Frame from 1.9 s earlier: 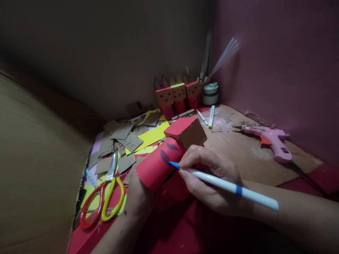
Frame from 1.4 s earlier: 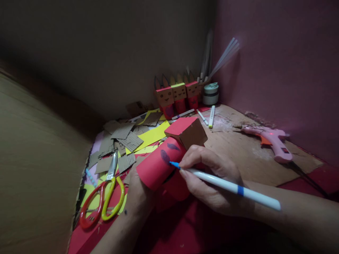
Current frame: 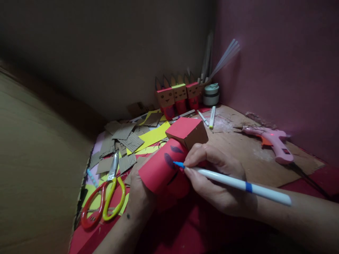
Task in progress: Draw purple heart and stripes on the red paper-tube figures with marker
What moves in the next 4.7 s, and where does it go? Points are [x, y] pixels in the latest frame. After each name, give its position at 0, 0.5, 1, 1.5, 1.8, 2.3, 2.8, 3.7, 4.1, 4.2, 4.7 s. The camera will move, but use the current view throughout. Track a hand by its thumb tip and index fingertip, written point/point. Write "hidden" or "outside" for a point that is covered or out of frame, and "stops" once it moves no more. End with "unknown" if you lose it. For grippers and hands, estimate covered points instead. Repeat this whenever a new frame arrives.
red paper-tube figure with cardboard box head: [171, 157] [171, 157] [170, 157] [171, 157] [171, 157] [171, 158] [165, 153] [163, 152] [159, 154] [161, 153] [194, 131]
white marker with blue tip: [233, 183] [229, 183] [227, 182] [227, 182] [227, 182] [231, 184] [233, 184] [211, 189] [218, 176] [230, 171] [286, 145]
left hand: [170, 166]/[163, 169] [169, 167]/[165, 165] [168, 167]/[164, 169] [168, 165]/[166, 166] [165, 168]/[165, 155] [165, 166]/[166, 162] [159, 163]/[162, 160] [159, 174]/[164, 167] [161, 171]/[159, 164] [162, 163]/[166, 156] [185, 136]/[181, 121]
right hand: [186, 171]/[189, 177] [185, 169]/[186, 174] [182, 169]/[185, 172] [181, 169]/[184, 171] [182, 170]/[185, 172] [182, 172]/[186, 175] [186, 174]/[187, 178] [177, 175]/[175, 175] [183, 170]/[184, 171] [187, 169]/[188, 169] [226, 137]/[236, 138]

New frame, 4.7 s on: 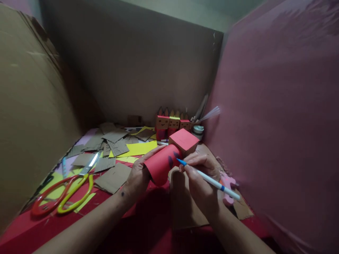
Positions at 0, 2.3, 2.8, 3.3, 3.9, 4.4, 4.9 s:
red paper-tube figure with cardboard box head: [171, 157] [163, 159] [163, 158] [164, 159] [165, 159] stops
white marker with blue tip: [209, 179] [200, 187] [200, 189] [203, 186] [193, 205] [191, 207] [189, 205]
left hand: [163, 157]/[165, 146] [161, 173]/[162, 162] [162, 171]/[163, 163] unknown
right hand: [184, 166]/[188, 168] [176, 174]/[176, 175] [176, 177]/[175, 176] [178, 175]/[178, 173] [169, 191]/[167, 190] [168, 190]/[168, 187] [167, 189]/[166, 187]

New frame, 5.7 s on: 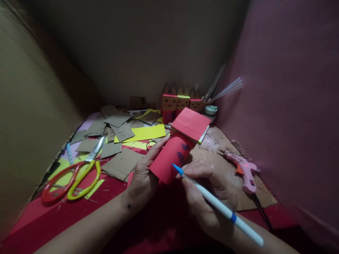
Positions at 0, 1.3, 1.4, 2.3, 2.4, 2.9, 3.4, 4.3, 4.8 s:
left hand: [170, 153]/[169, 138] [171, 156]/[169, 139] [173, 159]/[170, 139] [177, 161]/[169, 140] [174, 158]/[170, 140] [182, 166]/[171, 136] [171, 156]/[169, 139] [172, 154]/[169, 138] [174, 155]/[170, 137]

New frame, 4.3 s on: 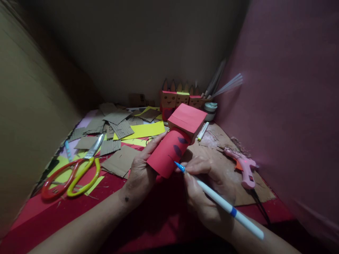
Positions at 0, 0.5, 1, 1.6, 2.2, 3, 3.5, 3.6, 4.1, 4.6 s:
white marker with blue tip: [219, 200] [220, 202] [216, 199] [214, 198] [216, 202] [220, 196] [215, 193] [214, 192] [217, 196] [219, 198]
left hand: [171, 150]/[168, 134] [173, 151]/[169, 134] [172, 152]/[172, 135] [175, 156]/[170, 136] [170, 150]/[170, 135] [174, 152]/[171, 134] [176, 156]/[171, 135] [176, 156]/[171, 135] [173, 152]/[173, 136] [172, 151]/[172, 136]
right hand: [187, 174]/[188, 179] [186, 176]/[187, 181] [183, 175]/[183, 177] [182, 173]/[182, 176] [182, 175]/[184, 183] [186, 174]/[187, 178] [183, 172]/[184, 174] [181, 172]/[183, 174] [185, 173]/[185, 181] [185, 177]/[187, 186]

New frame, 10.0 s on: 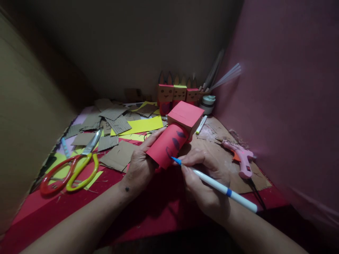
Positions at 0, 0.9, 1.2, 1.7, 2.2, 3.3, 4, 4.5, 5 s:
left hand: [173, 147]/[169, 128] [178, 150]/[169, 129] [179, 153]/[169, 128] [179, 153]/[170, 129] [174, 150]/[169, 130] [176, 152]/[170, 130] [175, 151]/[171, 130] [178, 154]/[171, 131] [175, 152]/[170, 130]

